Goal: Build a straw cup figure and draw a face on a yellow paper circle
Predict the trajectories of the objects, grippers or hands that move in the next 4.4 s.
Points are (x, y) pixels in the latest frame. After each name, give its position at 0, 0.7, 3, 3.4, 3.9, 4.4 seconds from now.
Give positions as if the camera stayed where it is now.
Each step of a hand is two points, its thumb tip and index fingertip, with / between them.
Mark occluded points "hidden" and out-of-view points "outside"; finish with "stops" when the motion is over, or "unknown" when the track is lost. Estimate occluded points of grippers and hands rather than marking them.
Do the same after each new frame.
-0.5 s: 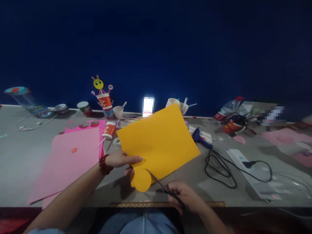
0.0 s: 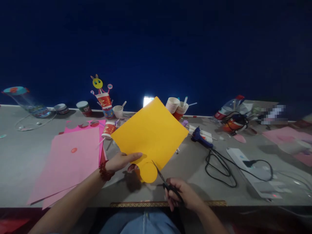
yellow paper sheet: (150, 135) (133, 134) (131, 133) (125, 137) (121, 139) (118, 140)
black-handled scissors: (166, 184) (160, 191) (159, 187) (158, 187) (157, 186) (156, 185)
left hand: (149, 154)/(148, 162) (148, 156)/(147, 178) (147, 157)/(148, 179) (147, 159)/(150, 181) stops
right hand: (173, 193)/(176, 197) (165, 206)/(168, 206) (167, 196)/(171, 201) (167, 198)/(167, 202) (165, 197)/(166, 202) (165, 195)/(164, 202)

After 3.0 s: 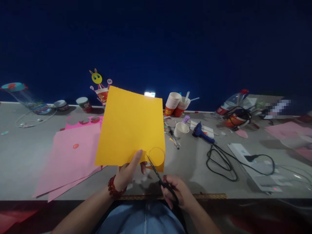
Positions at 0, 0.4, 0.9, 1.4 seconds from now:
yellow paper sheet: (132, 128) (126, 132) (123, 134) (119, 136)

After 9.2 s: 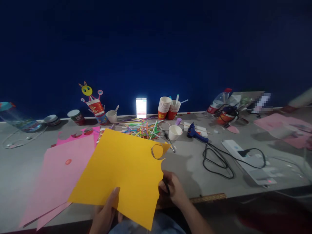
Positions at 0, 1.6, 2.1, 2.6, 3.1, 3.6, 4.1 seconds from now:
yellow paper sheet: (124, 174) hidden hidden hidden (70, 169) stops
black-handled scissors: (165, 184) (173, 163) (171, 161) stops
right hand: (162, 183)/(165, 187) (184, 168)/(187, 166) (184, 165)/(185, 161) stops

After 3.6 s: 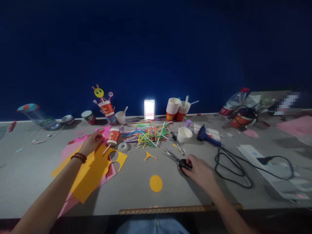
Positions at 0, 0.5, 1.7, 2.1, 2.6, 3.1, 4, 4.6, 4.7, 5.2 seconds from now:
yellow paper circle: (156, 183) (156, 183) (156, 183) (156, 183) (156, 183) (156, 183) (156, 183) (154, 182) (155, 182) (145, 169)
left hand: (110, 138)/(109, 137) (143, 153)/(145, 154) (157, 151)/(158, 153) (155, 152)/(157, 154) (157, 152)/(157, 156) (156, 165)/(158, 156) (163, 166)/(164, 152) (164, 190)/(164, 178) (164, 185)/(165, 179) (152, 163)/(156, 163)
right hand: (191, 167)/(196, 166) (192, 168)/(194, 164) (193, 167)/(195, 167) (192, 167)/(194, 167) (192, 167)/(195, 167) (192, 167)/(195, 166) (191, 164)/(194, 165) (172, 181)/(171, 175) (172, 182)/(169, 174) (182, 162)/(180, 160)

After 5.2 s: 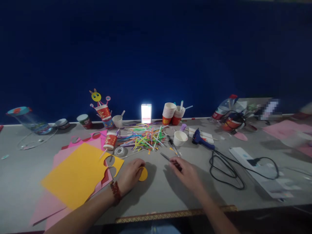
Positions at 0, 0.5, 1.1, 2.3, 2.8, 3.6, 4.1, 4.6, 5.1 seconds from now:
yellow paper circle: (142, 174) (145, 171) (149, 170) (152, 170) (150, 170) stops
white marker with blue band: (122, 114) (122, 114) (122, 114) hidden (124, 114) (166, 162) (176, 178) (185, 166) (173, 163)
left hand: (149, 167)/(153, 167) (154, 177)/(155, 169) (158, 175)/(159, 168) (161, 177)/(162, 165) (162, 177)/(162, 166) (163, 172)/(161, 177) (169, 185)/(165, 202) (131, 136)/(131, 136) (154, 186)/(157, 176)
right hand: (178, 165)/(176, 164) (170, 168)/(168, 169) (165, 168)/(164, 168) (125, 114)/(126, 111) (140, 107)/(138, 105) (170, 151)/(168, 165) (185, 157)/(182, 175) (201, 152)/(192, 164) (173, 162)/(171, 161)

